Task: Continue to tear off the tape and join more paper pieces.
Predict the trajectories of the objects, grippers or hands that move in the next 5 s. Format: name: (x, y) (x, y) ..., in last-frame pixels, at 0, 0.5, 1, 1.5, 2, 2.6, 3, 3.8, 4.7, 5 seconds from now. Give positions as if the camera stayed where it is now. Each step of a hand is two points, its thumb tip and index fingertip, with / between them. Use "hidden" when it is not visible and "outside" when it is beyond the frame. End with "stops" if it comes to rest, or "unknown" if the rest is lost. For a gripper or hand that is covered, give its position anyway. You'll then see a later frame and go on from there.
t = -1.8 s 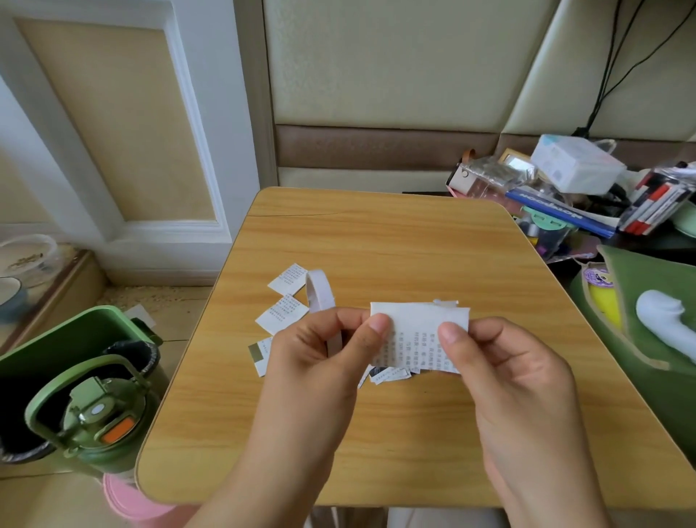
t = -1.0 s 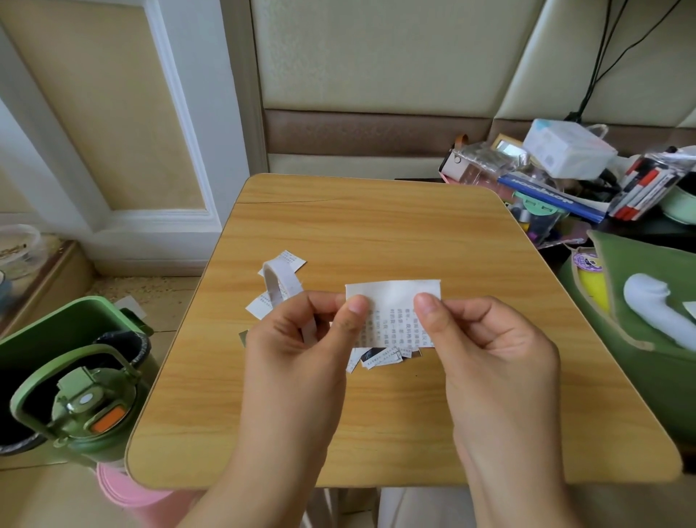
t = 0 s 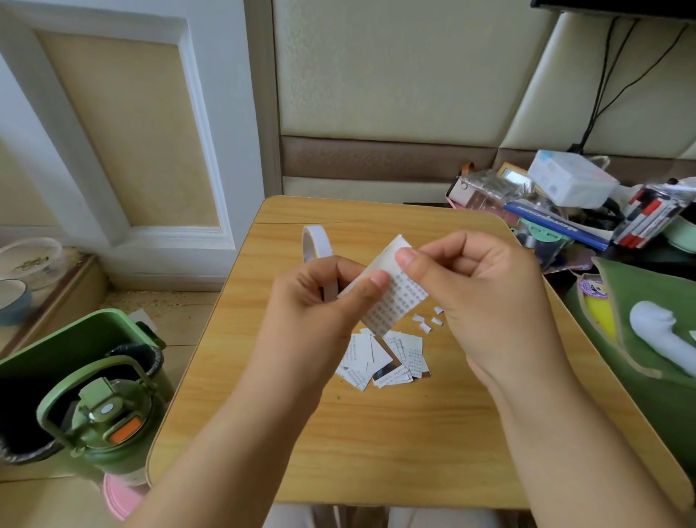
white tape roll: (320, 268) (317, 265) (326, 263) (332, 270) (329, 286) (307, 302) (298, 362) (292, 362) stops
joined printed paper piece: (385, 286) (389, 284) (397, 293) (400, 302) (409, 293) (389, 333) (377, 404) (374, 406) stops
left hand: (389, 272)/(390, 296) (379, 259)/(388, 267) (396, 261)/(401, 276) (409, 285)/(391, 288) (389, 285)/(384, 293) (371, 316)/(367, 329) (368, 421)/(360, 408) (362, 402)/(365, 377) (360, 411)/(360, 382) (363, 398)/(364, 369)
right hand: (393, 252)/(412, 262) (401, 265)/(417, 271) (409, 265)/(431, 274) (401, 273)/(424, 274) (415, 278)/(414, 287) (396, 321)/(397, 332) (381, 394)/(397, 393) (390, 389)/(395, 398) (384, 390)/(388, 400) (365, 391)/(367, 400)

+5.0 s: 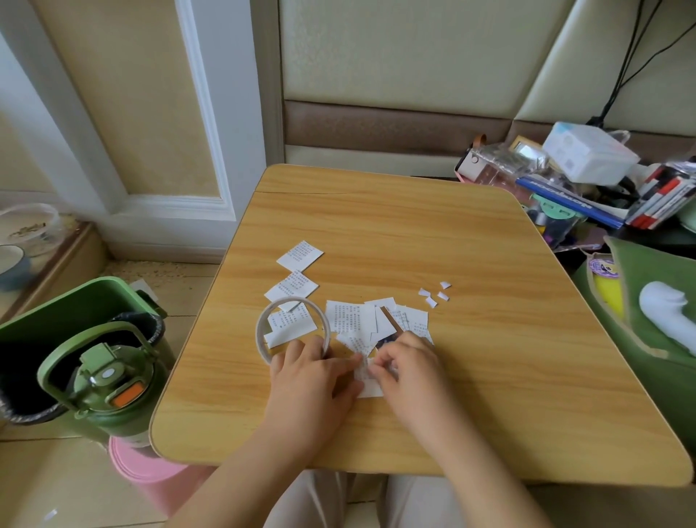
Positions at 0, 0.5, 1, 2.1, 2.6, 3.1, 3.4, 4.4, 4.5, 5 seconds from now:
white tape roll: (293, 332) (292, 332) (292, 333) (292, 332) (292, 333) (291, 334) (292, 333) (282, 305) (308, 307) (363, 316)
joined printed paper piece: (373, 378) (374, 378) (380, 377) (383, 377) (383, 379) (380, 379) (382, 379) (293, 338) stops
left hand: (368, 369)/(369, 340) (368, 365)/(368, 330) (367, 366)/(369, 334) (361, 387)/(359, 364) (361, 384)/(359, 360) (365, 386)/(363, 362) (364, 366)/(364, 331) (285, 309)/(270, 248) (303, 313)/(308, 266) (384, 342)/(385, 321)
right hand: (369, 362)/(371, 372) (375, 367)/(379, 375) (385, 368)/(389, 378) (394, 349)/(397, 354) (384, 357)/(387, 363) (372, 365)/(379, 369) (394, 370)/(401, 378) (362, 349)/(362, 322) (368, 343)/(364, 311) (392, 329)/(385, 301)

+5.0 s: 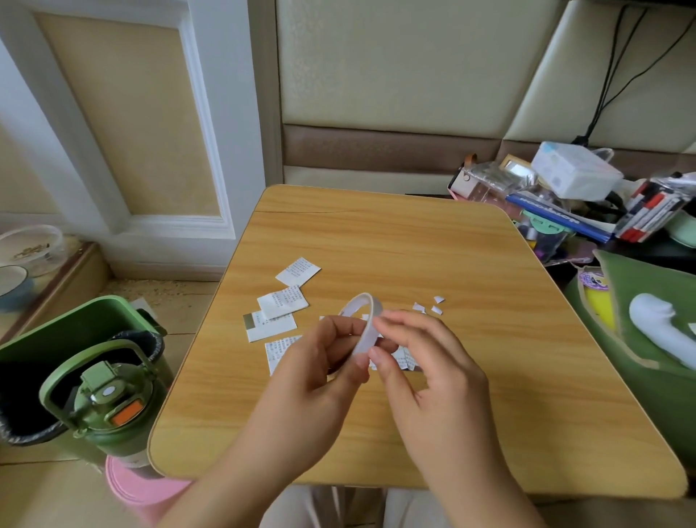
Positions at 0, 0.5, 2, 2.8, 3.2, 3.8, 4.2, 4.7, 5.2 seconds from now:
white tape roll: (355, 330) (350, 336) (374, 358) (340, 361) (362, 383) (362, 397) (360, 399) (351, 383) (331, 344)
small piece of double-sided tape: hidden hidden (372, 339) (390, 315) (385, 317) (379, 330) (381, 330) (370, 316) (370, 309)
left hand: (375, 355)/(376, 335) (376, 358)/(377, 368) (382, 344)/(367, 364) (372, 346)/(381, 301) (367, 359)/(402, 334) (357, 363)/(397, 341) (353, 363)/(395, 339) (355, 349)/(381, 328) (350, 341)/(382, 310)
right hand: (382, 342)/(376, 316) (374, 356)/(392, 349) (387, 333)/(379, 342) (444, 351)/(385, 304) (430, 373)/(378, 318) (434, 355)/(378, 321) (443, 349)/(386, 313) (444, 342)/(388, 296) (414, 334)/(401, 331)

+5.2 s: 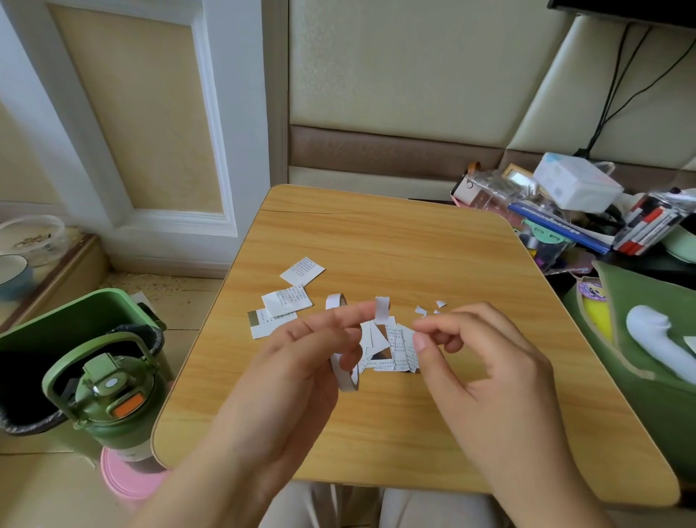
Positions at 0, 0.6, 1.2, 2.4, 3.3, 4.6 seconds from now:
white tape roll: (343, 342) (336, 318) (352, 343) (364, 352) (351, 329) (366, 355)
small piece of double-sided tape: (382, 309) (399, 310) (404, 312) (418, 316) (415, 318) (418, 328)
left hand: (362, 340)/(393, 310) (380, 357)/(421, 308) (380, 383)/(425, 324) (397, 405)/(445, 332) (394, 384)/(444, 318) (390, 422)/(450, 344)
right hand: (423, 335)/(410, 332) (391, 319)/(393, 323) (405, 318)/(397, 329) (420, 326)/(417, 331) (407, 338)/(405, 339) (415, 343)/(409, 329)

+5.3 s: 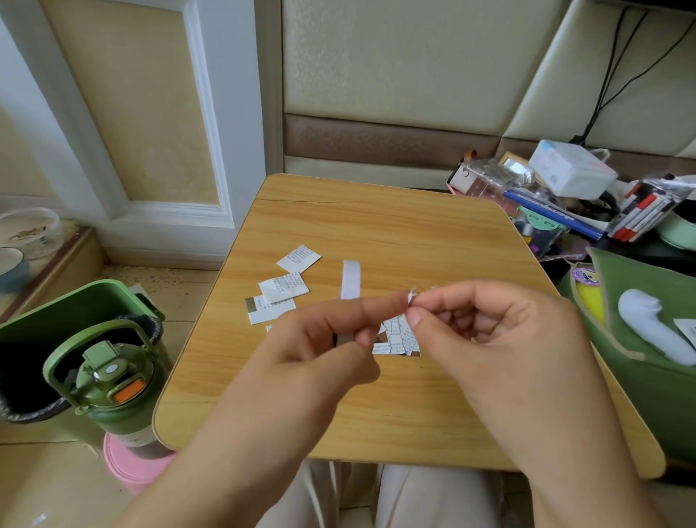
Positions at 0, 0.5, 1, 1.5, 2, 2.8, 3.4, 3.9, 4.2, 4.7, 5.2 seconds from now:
white tape roll: (350, 311) (357, 327) (359, 329) (354, 328) (335, 315) (335, 318) (314, 322) (300, 327) (297, 328) (292, 333) (325, 350)
printed paper piece: hidden hidden hidden hidden hidden (342, 314) (342, 314) (342, 314) (342, 314) (352, 314) (376, 368)
small piece of double-sided tape: (411, 297) (411, 300) (415, 300) (416, 302) (384, 289) (361, 282) (341, 279) (328, 283) (324, 282) (321, 288) (348, 300)
white tape backing scrap: hidden hidden hidden (421, 311) (426, 285) (425, 288) (427, 299) hidden hidden hidden (431, 294)
left hand: (387, 368)/(440, 301) (382, 383)/(446, 311) (389, 386)/(451, 310) (382, 377)/(447, 316) (354, 345)/(404, 299) (335, 335)/(374, 305) (316, 342)/(356, 293) (304, 332)/(343, 296) (299, 328)/(340, 295) (297, 331)/(336, 300) (325, 349)/(366, 316)
right hand: (391, 316)/(398, 306) (408, 330)/(401, 291) (423, 316)/(416, 321) (421, 324)/(422, 331) (423, 291)/(422, 298) (425, 296)/(427, 296) (435, 293)/(428, 290) (421, 280)/(424, 291) (348, 313)/(353, 287) (357, 304)/(357, 305) (381, 358)/(382, 331)

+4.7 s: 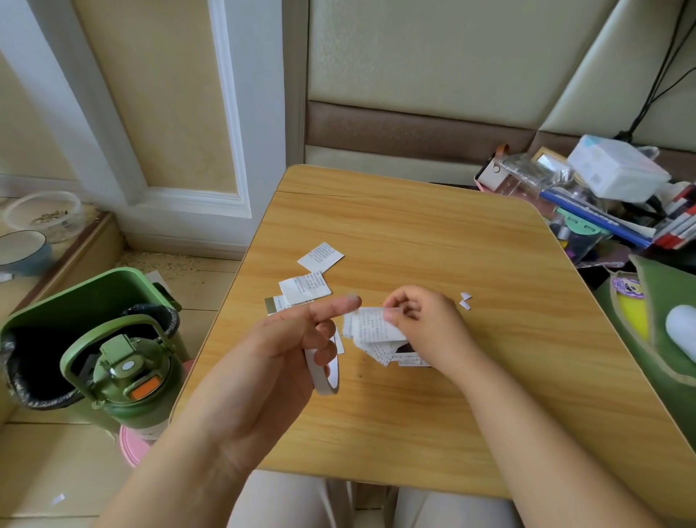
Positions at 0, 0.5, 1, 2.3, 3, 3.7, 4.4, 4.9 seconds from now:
white tape roll: (321, 351) (359, 374) (373, 372) (368, 379) (315, 342) (327, 337) (336, 336) (357, 337)
printed paper piece: (380, 324) (402, 383) stops
small piece of double-sided tape: (353, 302) (386, 318) (426, 344) (426, 368) (420, 373) (409, 377) stops
left hand: (326, 349)/(369, 314) (360, 374)/(404, 337) (389, 375)/(440, 374) (391, 381)/(434, 384) (361, 368)/(393, 363) (369, 402)/(384, 397) (373, 401)/(390, 387) (378, 404)/(387, 387)
right hand: (383, 311)/(384, 312) (407, 370)/(408, 341) (435, 336)/(412, 334) (460, 345)/(417, 372) (470, 343)/(413, 381) (451, 352)/(402, 380) stops

